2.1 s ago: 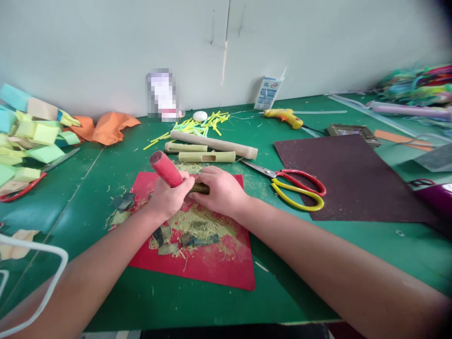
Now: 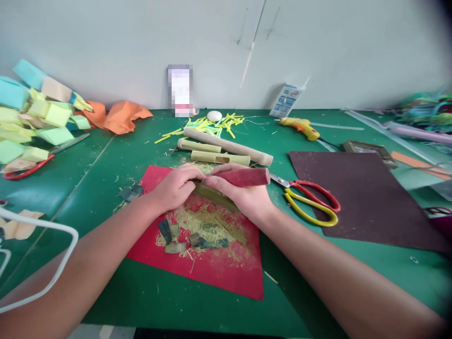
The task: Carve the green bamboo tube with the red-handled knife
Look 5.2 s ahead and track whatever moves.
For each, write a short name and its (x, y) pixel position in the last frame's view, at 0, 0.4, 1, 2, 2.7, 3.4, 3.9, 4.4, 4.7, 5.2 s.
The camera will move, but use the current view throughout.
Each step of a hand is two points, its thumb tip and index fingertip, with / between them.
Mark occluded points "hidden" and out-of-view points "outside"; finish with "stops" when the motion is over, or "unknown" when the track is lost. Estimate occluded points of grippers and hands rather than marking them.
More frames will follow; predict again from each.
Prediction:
red-handled carving knife: (238, 177) (234, 181) (233, 185) (233, 186) (253, 191) (238, 194) (236, 192) (234, 194) (242, 191) (251, 192)
left hand: (190, 183)/(206, 184) (193, 176)/(197, 185) (195, 177)/(197, 185) (196, 177)/(198, 185) (196, 179)/(201, 186) (193, 200)/(203, 194) (206, 205)/(201, 193) (211, 208)/(200, 193) (212, 212)/(199, 193) (212, 212)/(200, 192)
right hand: (208, 180)/(211, 177) (206, 185)/(209, 181) (206, 186)/(206, 184) (207, 186)/(207, 184) (220, 188)/(227, 197) (208, 191)/(208, 189) (208, 190)/(207, 188) (203, 197)/(204, 193) (211, 191)/(213, 196) (217, 187)/(216, 190)

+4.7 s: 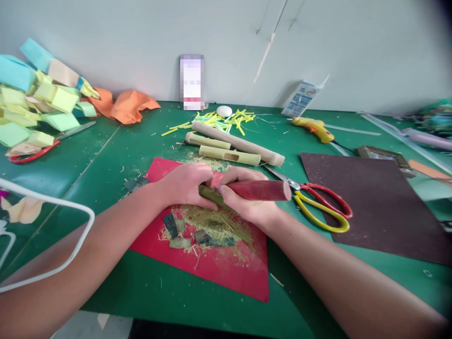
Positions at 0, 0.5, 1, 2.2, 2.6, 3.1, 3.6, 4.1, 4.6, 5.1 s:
red-handled carving knife: (254, 190) (264, 192) (247, 189) (250, 187) (248, 188) (257, 190) (266, 190) (248, 186) (271, 190) (249, 186)
right hand: (221, 188)/(223, 194) (227, 184)/(227, 187) (216, 188)/(216, 186) (217, 185)/(217, 185) (215, 186)/(216, 183) (222, 186)/(226, 192) (228, 180)/(229, 186) (216, 186)/(217, 185) (233, 185)/(238, 196) (216, 185)/(216, 182)

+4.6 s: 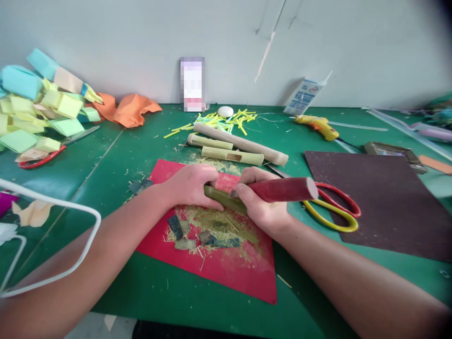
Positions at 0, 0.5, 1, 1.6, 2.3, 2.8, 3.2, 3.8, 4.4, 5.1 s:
red-handled carving knife: (275, 190) (253, 186) (257, 189) (256, 186) (280, 184) (252, 186) (256, 189) (263, 190) (254, 189) (253, 191)
right hand: (237, 186)/(242, 197) (220, 186)/(220, 183) (222, 186)/(224, 189) (222, 186)/(223, 185) (238, 182)/(248, 193) (219, 187)/(221, 184) (222, 187)/(223, 190) (229, 184)/(230, 189) (220, 190)/(221, 187) (221, 192)/(224, 187)

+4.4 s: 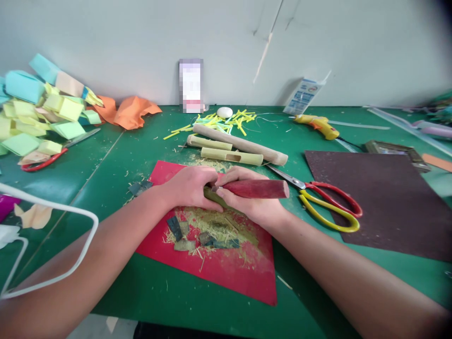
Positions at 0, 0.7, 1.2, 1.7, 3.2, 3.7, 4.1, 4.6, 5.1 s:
red-handled carving knife: (252, 189) (251, 191) (251, 191) (256, 194) (254, 192) (258, 198) (266, 204) (267, 194) (254, 192)
right hand: (218, 191)/(220, 188) (219, 193)/(222, 188) (218, 194)/(222, 190) (221, 194)/(225, 194) (219, 193)/(222, 190) (223, 193)/(227, 197) (230, 196)/(239, 203) (231, 188)/(234, 191) (219, 193)/(222, 190)

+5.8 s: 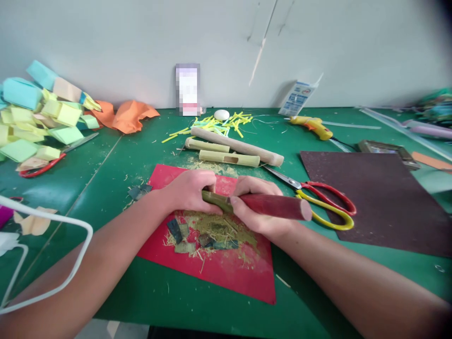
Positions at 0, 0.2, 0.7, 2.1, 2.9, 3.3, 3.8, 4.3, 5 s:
red-handled carving knife: (270, 205) (272, 206) (252, 194) (268, 204) (249, 194) (249, 195) (261, 193) (250, 192) (250, 198)
right hand: (229, 198)/(236, 205) (232, 199)/(239, 206) (216, 195)/(220, 193) (229, 194)/(233, 201) (216, 195)/(218, 189) (215, 195)/(217, 190) (225, 190)/(230, 195) (216, 194)/(219, 190) (217, 195)/(219, 195)

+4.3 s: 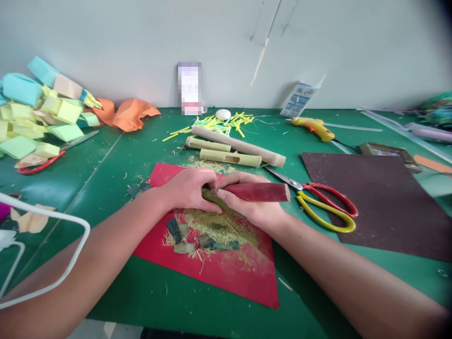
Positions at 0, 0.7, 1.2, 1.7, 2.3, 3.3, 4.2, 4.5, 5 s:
red-handled carving knife: (252, 192) (252, 198) (276, 197) (253, 191) (271, 196) (253, 193) (259, 193) (251, 192) (277, 197)
right hand: (217, 193)/(220, 189) (218, 195)/(220, 195) (234, 192)/(241, 201) (218, 193)/(221, 189) (231, 193)/(238, 201) (218, 194)/(221, 192) (222, 190)/(225, 191) (218, 192)/(219, 190) (234, 192)/(244, 201)

